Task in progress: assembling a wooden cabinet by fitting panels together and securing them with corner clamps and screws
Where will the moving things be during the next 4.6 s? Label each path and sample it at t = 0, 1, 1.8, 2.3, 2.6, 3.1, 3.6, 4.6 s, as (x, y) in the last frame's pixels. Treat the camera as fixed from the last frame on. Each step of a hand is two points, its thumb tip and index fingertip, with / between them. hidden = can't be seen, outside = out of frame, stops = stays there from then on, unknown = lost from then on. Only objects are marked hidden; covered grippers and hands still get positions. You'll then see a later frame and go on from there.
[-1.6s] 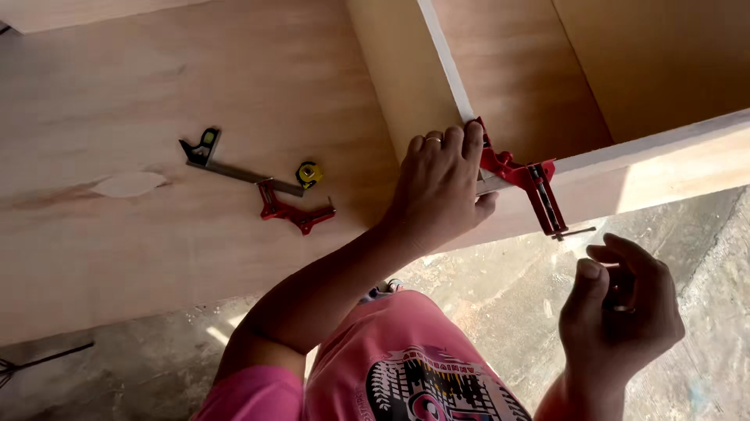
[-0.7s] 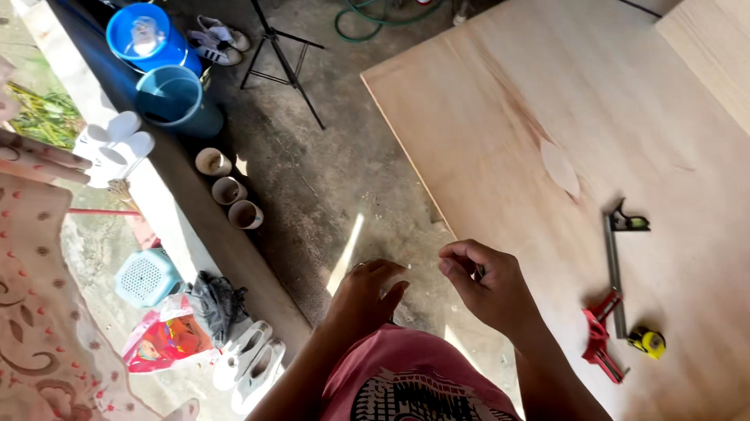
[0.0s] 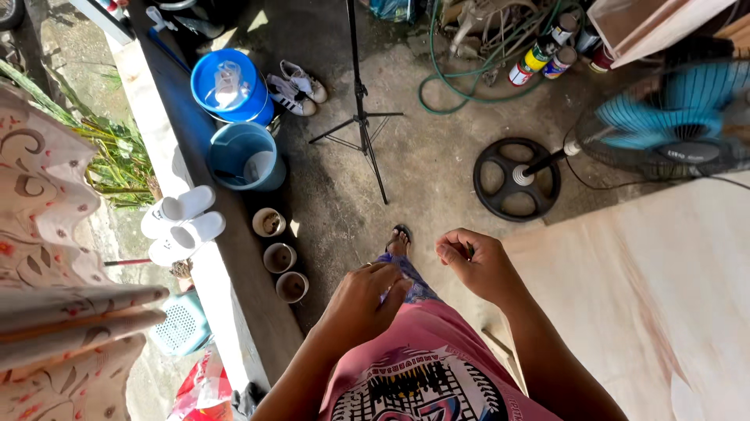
smartphone in tripod mount: hidden outside outside (387, 10) (390, 12) (392, 10) outside (380, 4)
green pencil: (468, 250) hidden hidden hidden (352, 75) (353, 78) hidden hidden
left hand: (411, 283)/(399, 294) outside outside outside/(376, 7) outside/(383, 7) outside/(381, 0) outside (345, 16)/(377, 16)
right hand: (443, 245)/(439, 249) (346, 21)/(355, 6) (336, 39)/(339, 42) (336, 75)/(337, 76) (354, 58)/(354, 55) (349, 70)/(361, 58) (323, 5)/(320, 21) outside

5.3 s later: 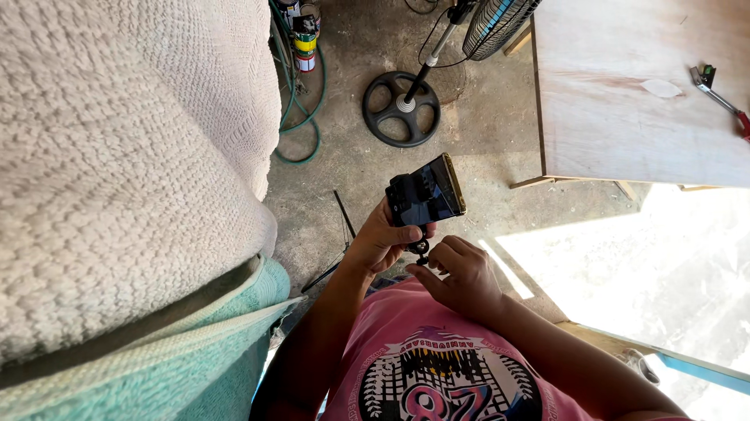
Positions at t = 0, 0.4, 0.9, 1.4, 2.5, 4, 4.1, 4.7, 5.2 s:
smartphone in tripod mount: (427, 193) (425, 197) (441, 196) (422, 249) (417, 234) (394, 232) (384, 235) hidden hidden
green pencil: hidden hidden hidden hidden (448, 298) (455, 260) (465, 254) (646, 200) (747, 194)
left hand: (423, 232)/(418, 201) (422, 236)/(416, 204) (437, 238)/(430, 204) (427, 287)/(414, 249) (418, 278)/(408, 236) (356, 255)/(379, 241) (357, 270)/(367, 274) (585, 214)/(582, 203) (675, 196)/(672, 196)
right hand: (410, 264)/(434, 269) (410, 263)/(434, 270) (425, 254)/(444, 259) (417, 311)/(440, 301) (420, 295)/(428, 315) (438, 270)/(432, 265) (448, 262)/(441, 258) (628, 199)/(623, 204) (734, 184)/(727, 179)

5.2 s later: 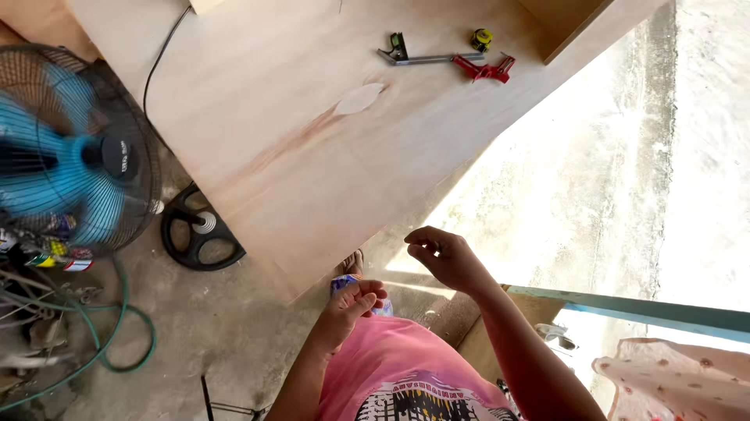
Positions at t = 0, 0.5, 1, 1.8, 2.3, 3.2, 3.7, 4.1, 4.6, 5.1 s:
red corner clamp: (485, 71) (485, 71) (485, 77) (671, 48) outside outside outside outside outside outside
green pencil: (434, 248) (499, 142) (538, 78) (702, 53) hidden hidden outside outside outside outside
left hand: (373, 296)/(380, 284) (443, 137)/(443, 133) (510, 89)/(500, 88) (660, 44)/(647, 36) outside outside outside outside outside outside
right hand: (414, 247)/(409, 241) (482, 91)/(482, 80) (506, 80)/(503, 68) (690, 55)/(690, 57) outside outside outside outside outside outside

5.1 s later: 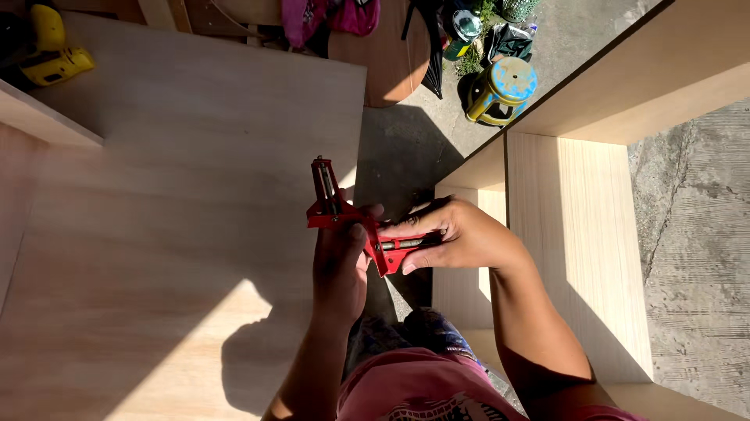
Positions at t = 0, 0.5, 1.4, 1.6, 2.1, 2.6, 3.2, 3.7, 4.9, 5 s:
red corner clamp: (361, 226) (346, 92) outside outside outside outside outside outside outside outside
green pencil: (431, 208) (418, 45) outside outside outside outside outside outside outside outside
left hand: (359, 228)/(348, 200) (340, 89)/(328, 71) outside outside outside outside outside outside outside outside
right hand: (402, 275)/(385, 237) (394, 59)/(379, 49) outside outside outside outside outside outside outside outside

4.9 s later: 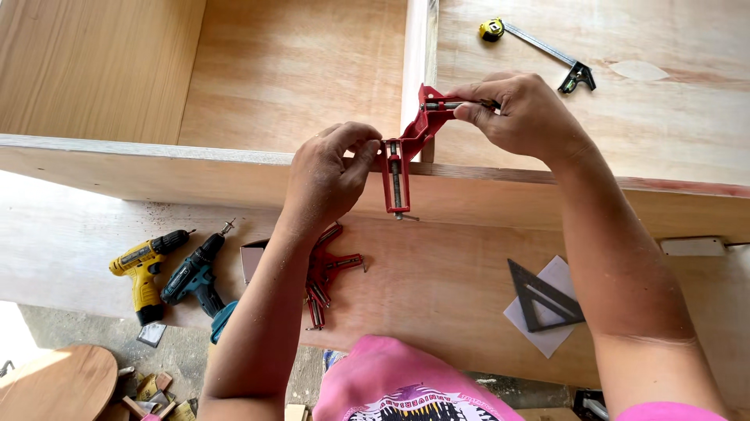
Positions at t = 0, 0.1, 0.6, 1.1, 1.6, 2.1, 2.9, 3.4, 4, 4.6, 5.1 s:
red corner clamp: (415, 133) (413, 133) (408, 131) (407, 150) (406, 150) (413, 151) (418, 146) (424, 140) (422, 137) (426, 145) (425, 138)
green pencil: (490, 105) (490, 109) (486, 111) (485, 130) (487, 124) hidden hidden (467, 142) (470, 140) (526, 151) (535, 147)
left hand: (372, 145)/(378, 146) (371, 143)/(378, 140) (359, 133)/(372, 134) (364, 149)/(373, 154) (367, 148)/(380, 148) (415, 140)/(427, 141) (425, 187)/(414, 94) (425, 165)/(433, 79) (415, 171)/(440, 86) (416, 169)/(438, 78) (419, 160)/(438, 79)
right hand: (456, 111)/(446, 94) (457, 113)/(448, 95) (453, 114)/(443, 95) (451, 132)/(441, 113) (455, 132)/(445, 116) (451, 136)/(441, 114) (440, 134)/(422, 98) (440, 135)/(436, 97) (445, 131)/(435, 107) (490, 152)/(480, 115) (497, 146)/(485, 131)

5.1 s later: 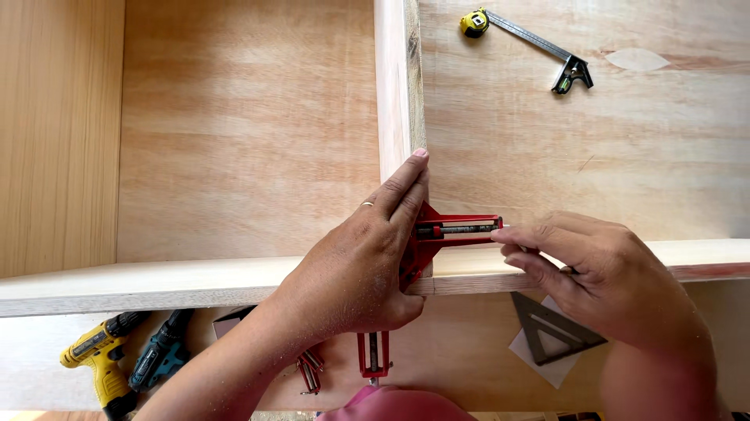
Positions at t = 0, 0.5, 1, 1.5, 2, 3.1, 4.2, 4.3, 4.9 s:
red corner clamp: (420, 250) (420, 250) (421, 250) (420, 252) (421, 251) (418, 257) (397, 267) (399, 259) (396, 278)
green pencil: (567, 270) (562, 249) (548, 215) (538, 236) (546, 214) (562, 281) outside outside (437, 412)
left hand: (414, 281)/(430, 173) (411, 292)/(434, 170) (414, 290)/(438, 170) (413, 298)/(436, 169) (412, 294)/(437, 169) (414, 292)/(436, 174) (353, 291)/(354, 273) (353, 290)/(355, 273) (349, 298)/(364, 270)
right hand: (514, 260)/(496, 236) (516, 234)/(501, 225) (506, 208)/(510, 186) (490, 259)/(488, 203) (495, 220)/(479, 199) (522, 271)/(503, 228) (340, 405)/(355, 357) outside/(333, 376) (351, 403)/(348, 392)

